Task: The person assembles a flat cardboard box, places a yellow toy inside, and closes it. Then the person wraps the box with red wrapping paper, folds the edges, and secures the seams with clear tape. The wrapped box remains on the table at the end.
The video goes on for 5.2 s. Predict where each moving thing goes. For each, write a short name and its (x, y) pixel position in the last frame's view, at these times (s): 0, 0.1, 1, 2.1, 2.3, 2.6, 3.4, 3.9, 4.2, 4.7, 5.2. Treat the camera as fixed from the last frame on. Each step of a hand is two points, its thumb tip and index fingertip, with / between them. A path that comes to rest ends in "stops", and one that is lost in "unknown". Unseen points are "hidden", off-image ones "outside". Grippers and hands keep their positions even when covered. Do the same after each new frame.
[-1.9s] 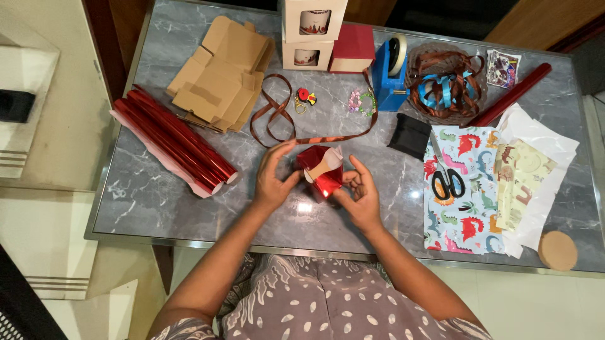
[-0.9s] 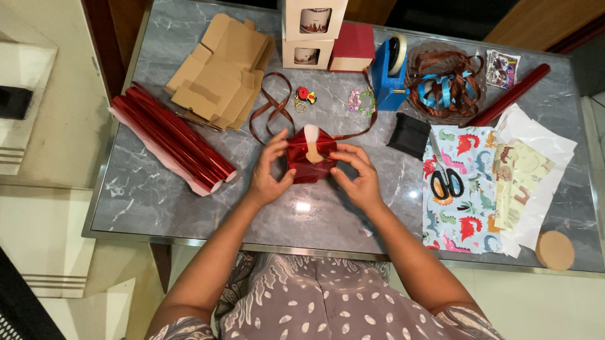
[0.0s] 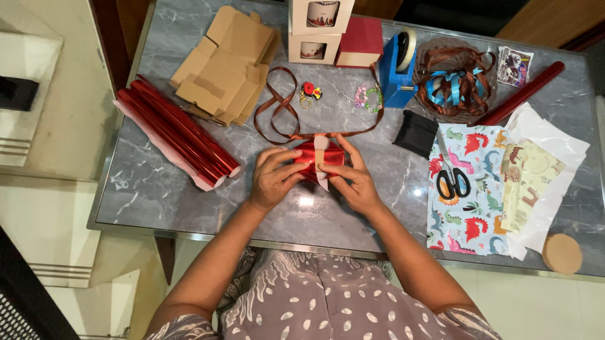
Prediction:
left hand: (304, 177)/(306, 163) (303, 176)/(306, 162) (307, 174)/(303, 167) (313, 172)/(304, 162) (313, 171)/(305, 163) (314, 168)/(305, 159) (315, 168)/(305, 162) (312, 164)/(309, 162) (314, 163)/(311, 155) (311, 160)/(303, 155) (311, 158)/(303, 153)
right hand: (331, 178)/(323, 166) (333, 177)/(326, 163) (332, 178)/(332, 172) (335, 178)/(338, 165) (334, 176)/(333, 165) (335, 172)/(333, 162) (337, 174)/(342, 168) (338, 173)/(339, 167) (338, 172)/(342, 158) (336, 170)/(348, 161) (332, 162)/(343, 145)

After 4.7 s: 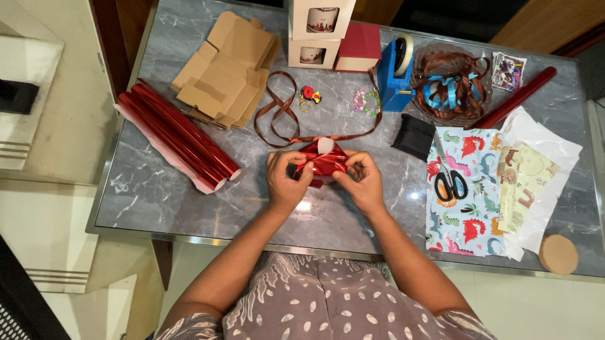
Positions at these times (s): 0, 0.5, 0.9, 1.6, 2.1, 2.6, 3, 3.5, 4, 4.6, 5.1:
left hand: (310, 163)/(301, 157) (309, 161)/(302, 156) (312, 162)/(302, 152) (315, 161)/(316, 139) (313, 160)/(318, 147) (312, 167)/(315, 158) (315, 172)/(314, 160) (314, 184)/(313, 162) (308, 186)/(312, 168) (310, 182)/(310, 173) (311, 180)/(311, 171)
right hand: (335, 173)/(346, 164) (330, 165)/(341, 148) (329, 164)/(337, 148) (331, 161)/(330, 155) (330, 165)/(328, 156) (330, 171)/(327, 158) (335, 188)/(338, 164) (336, 188)/(332, 170) (337, 187)/(329, 177) (335, 185)/(328, 169) (339, 180)/(326, 174)

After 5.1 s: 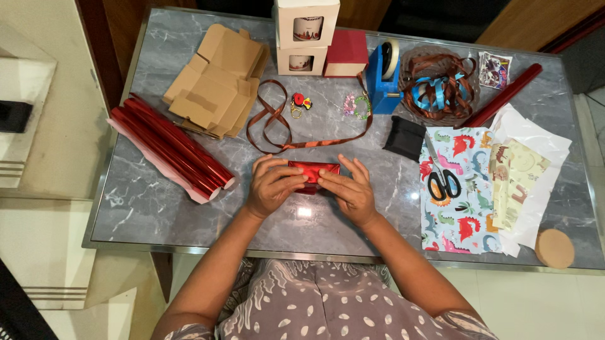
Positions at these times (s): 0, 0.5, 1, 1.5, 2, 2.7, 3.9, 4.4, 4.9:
piece of clear tape: hidden hidden hidden hidden hidden hidden hidden (391, 94) (346, 138)
right hand: (333, 185)/(319, 180) (361, 168)/(357, 165) (404, 83)/(406, 87) (395, 87)/(396, 92) (400, 96)/(399, 97) (394, 105)/(396, 93) (391, 102)/(395, 94) (388, 105)/(392, 87) (349, 154)/(346, 131)

